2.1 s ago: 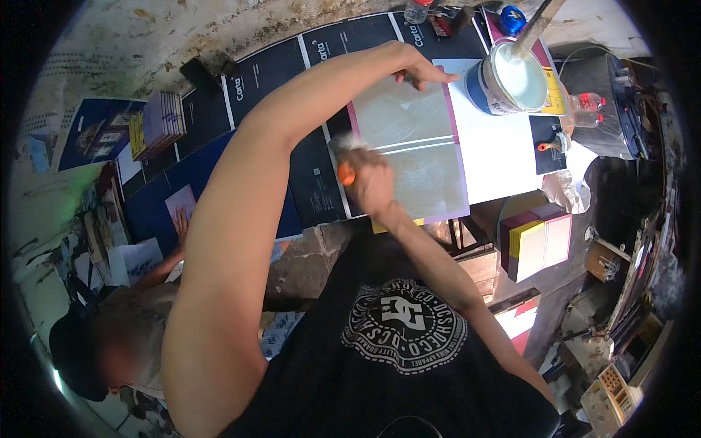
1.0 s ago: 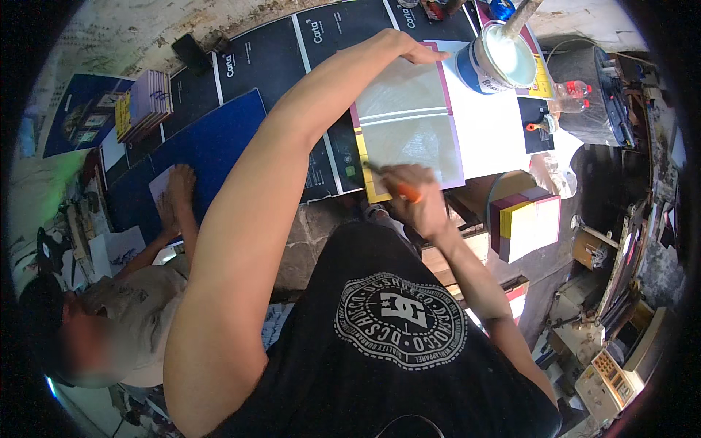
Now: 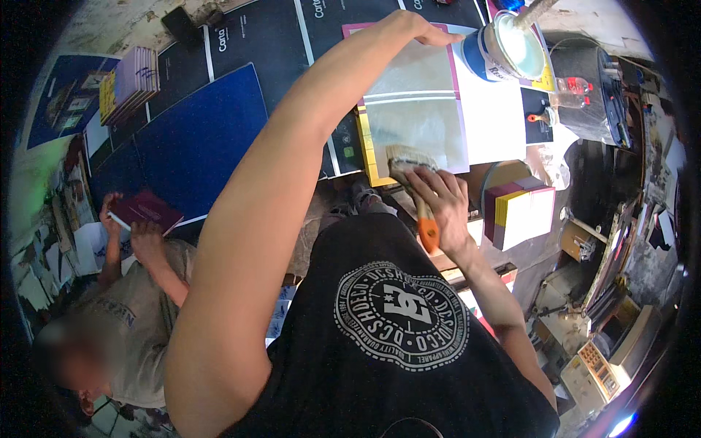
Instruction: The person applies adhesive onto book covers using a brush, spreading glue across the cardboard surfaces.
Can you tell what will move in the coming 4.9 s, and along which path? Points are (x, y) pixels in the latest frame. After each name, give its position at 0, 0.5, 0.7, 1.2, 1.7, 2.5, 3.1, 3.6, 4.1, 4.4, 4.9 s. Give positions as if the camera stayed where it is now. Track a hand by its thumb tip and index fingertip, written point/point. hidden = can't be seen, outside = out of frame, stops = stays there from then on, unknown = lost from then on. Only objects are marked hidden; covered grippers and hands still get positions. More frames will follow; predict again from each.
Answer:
wide glue brush with orange-tipped handle: (417, 191) (408, 137) (391, 207) (404, 191) (495, 200) (445, 105) (426, 110) (444, 144) (538, 116) (410, 21) (426, 50)
pink and yellow cardboard book cover: (410, 96) (410, 96) (410, 96) (410, 96) (410, 96) (410, 96) (410, 96) (410, 96) (398, 95) (385, 94) (382, 95)
left hand: (466, 44)/(439, 31) (466, 47)/(440, 34) (464, 49)/(437, 37) (471, 48)/(439, 38) (380, 161)/(376, 147) (383, 159)/(369, 127) (380, 169)/(362, 134) (379, 171)/(361, 133) (353, 89)/(332, 86) (338, 93)/(324, 95) (335, 96)/(327, 100)
right hand: (417, 202)/(412, 173) (409, 144)/(400, 121) (395, 216)/(381, 199) (405, 197)/(393, 179) (486, 193)/(494, 186) (440, 100)/(439, 106) (425, 106)/(431, 112) (437, 142)/(443, 152) (537, 111)/(538, 105) (411, 17)/(416, 24) (418, 45)/(426, 51)

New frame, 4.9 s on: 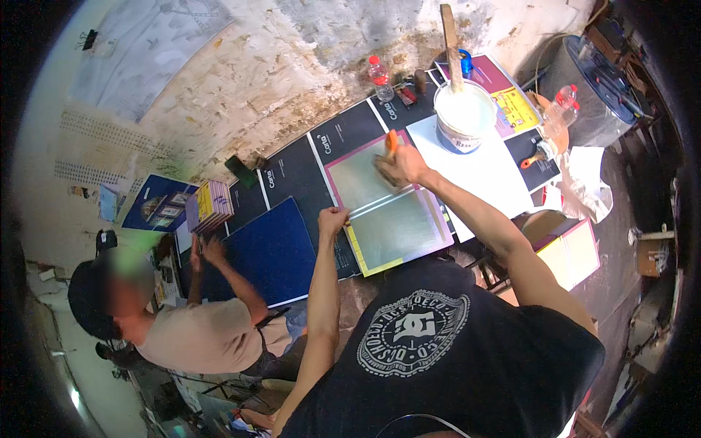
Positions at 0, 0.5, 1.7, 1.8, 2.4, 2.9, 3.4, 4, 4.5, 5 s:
wide glue brush with orange-tipped handle: (389, 158) (485, 203) (475, 102) (477, 102) (457, 77) (369, 145) (388, 147) (413, 145) (434, 146) (444, 190)
pink and yellow cardboard book cover: (384, 201) (371, 208) (290, 259) (287, 257) (237, 272) stops
left hand: (347, 211)/(345, 215) (338, 219)/(336, 222) (302, 278)/(300, 277) (303, 285)/(299, 280) (346, 258)/(338, 244) (420, 240)/(399, 199) (469, 255)/(430, 194) (412, 257)/(393, 240) (410, 262)/(396, 238) (400, 267)/(384, 241)
right hand: (378, 158)/(392, 158) (480, 200)/(485, 202) (472, 96)/(481, 95) (476, 95)/(485, 97) (455, 81)/(464, 80) (370, 151)/(358, 132) (379, 149)/(370, 133) (406, 145)/(408, 135) (425, 152)/(425, 150) (438, 193)/(442, 193)

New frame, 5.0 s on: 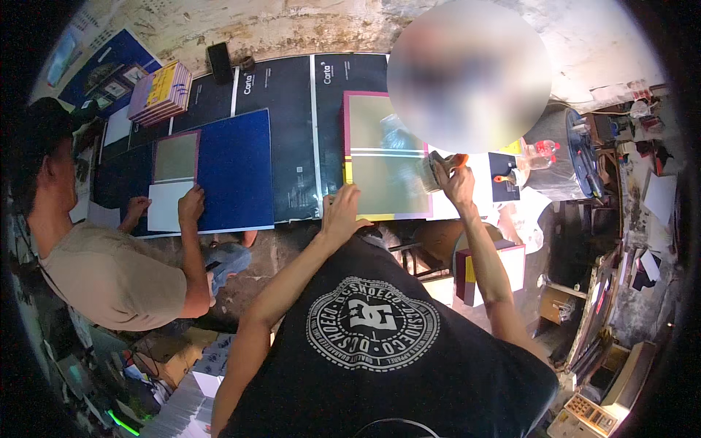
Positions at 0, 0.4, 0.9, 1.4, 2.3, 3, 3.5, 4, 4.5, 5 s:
wide glue brush with orange-tipped handle: (442, 168) (442, 195) (445, 201) (510, 182) (503, 175) (457, 198) (466, 193) (429, 147) (425, 175) (420, 193)
left hand: (371, 226)/(362, 193) (365, 226)/(353, 195) (361, 221)/(349, 192) (383, 223)/(348, 193) (370, 216)/(369, 218) (368, 219)/(360, 196) (365, 221)/(357, 198) (364, 219)/(353, 176) stops
right hand: (436, 167)/(438, 169) (429, 197)/(432, 198) (440, 196)/(445, 197) (514, 174)/(508, 167) (501, 173)/(505, 160) (450, 191)/(455, 195) (456, 187)/(461, 191) (416, 144)/(425, 144) (408, 169)/(417, 171) (403, 189)/(411, 193)

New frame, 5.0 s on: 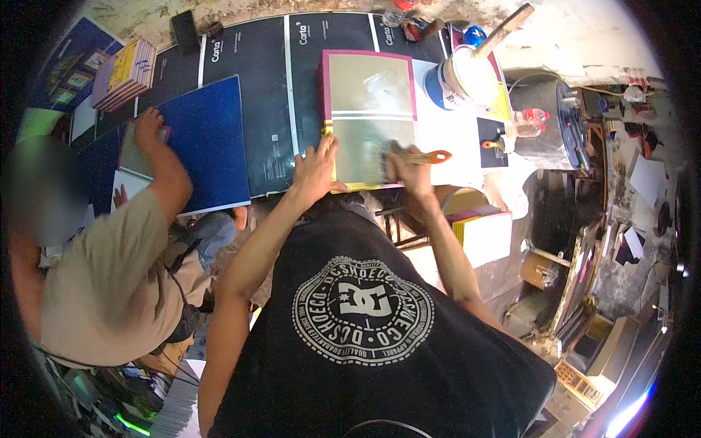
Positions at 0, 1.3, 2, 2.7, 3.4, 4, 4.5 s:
wide glue brush with orange-tipped handle: (410, 160) (426, 37) (440, 87) (456, 152) (443, 89) (363, 58) (341, 64)
left hand: (346, 191)/(335, 141) (341, 192)/(334, 143) (340, 193)/(333, 144) (343, 190)/(334, 140) (404, 167)/(382, 142) (411, 170)/(391, 158) (411, 167)/(394, 156)
right hand: (392, 155)/(399, 160) (412, 44)/(414, 33) (421, 81)/(428, 81) (441, 141)/(445, 146) (436, 95)/(440, 87) (366, 63)/(359, 53) (340, 69)/(336, 58)

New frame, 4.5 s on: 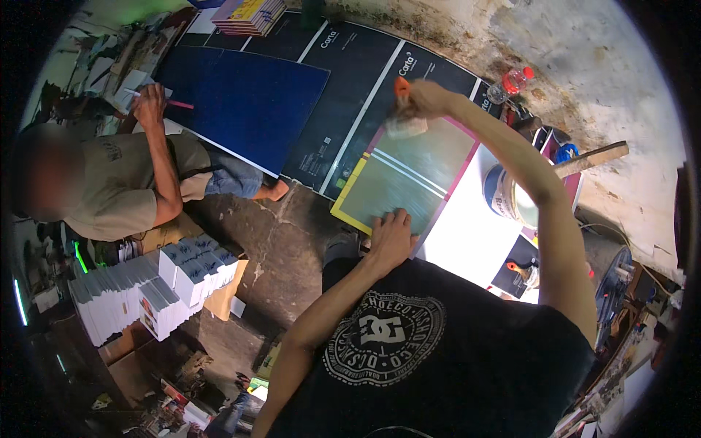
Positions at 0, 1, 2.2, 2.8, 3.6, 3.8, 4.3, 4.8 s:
wide glue brush with orange-tipped handle: (404, 109) (409, 204) (380, 160) (400, 158) (323, 227) (373, 189) (356, 221) (375, 193)
left hand: (415, 236)/(406, 218) (467, 111)/(452, 122) (479, 155)/(471, 145) (479, 157)/(477, 144) (467, 153)/(460, 131) (469, 154)/(461, 127) (474, 153)/(466, 127) (476, 152)/(469, 129)
right hand: (399, 114)/(403, 102) (409, 210)/(405, 201) (365, 159)/(372, 137) (386, 172)/(395, 156) (335, 230)/(334, 208) (369, 201)/(373, 179) (354, 231)/(355, 206) (368, 206)/(375, 182)

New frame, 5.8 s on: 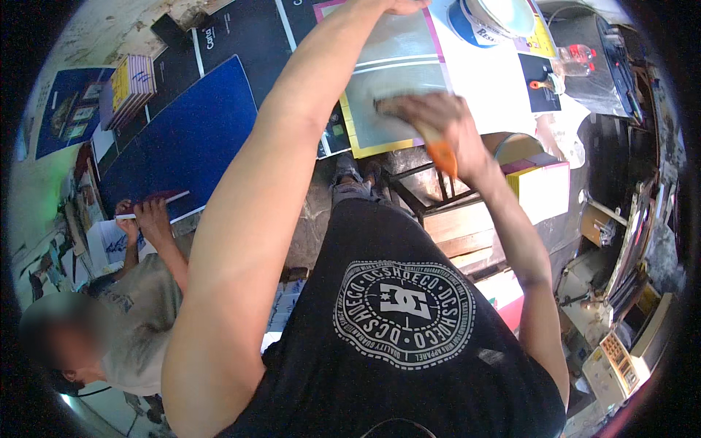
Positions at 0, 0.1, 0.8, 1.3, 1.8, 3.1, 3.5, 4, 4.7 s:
wide glue brush with orange-tipped handle: (419, 126) (415, 97) (518, 156) (510, 127) (395, 38) (453, 91) (488, 121) (567, 88) outside
left hand: (426, 15)/(403, 5) (429, 17)/(407, 6) (361, 113)/(346, 101) (370, 159)/(359, 142) (366, 127)/(352, 89) (365, 128)/(352, 90) (377, 128)/(361, 85) (418, 62)/(399, 42) (423, 134)/(400, 124)
right hand: (415, 137)/(394, 112) (419, 108)/(398, 88) (502, 149)/(508, 142) (503, 118)/(510, 131) (387, 37)/(400, 35) (455, 82)/(462, 94) (489, 111)/(491, 116) (580, 89)/(573, 77) outside

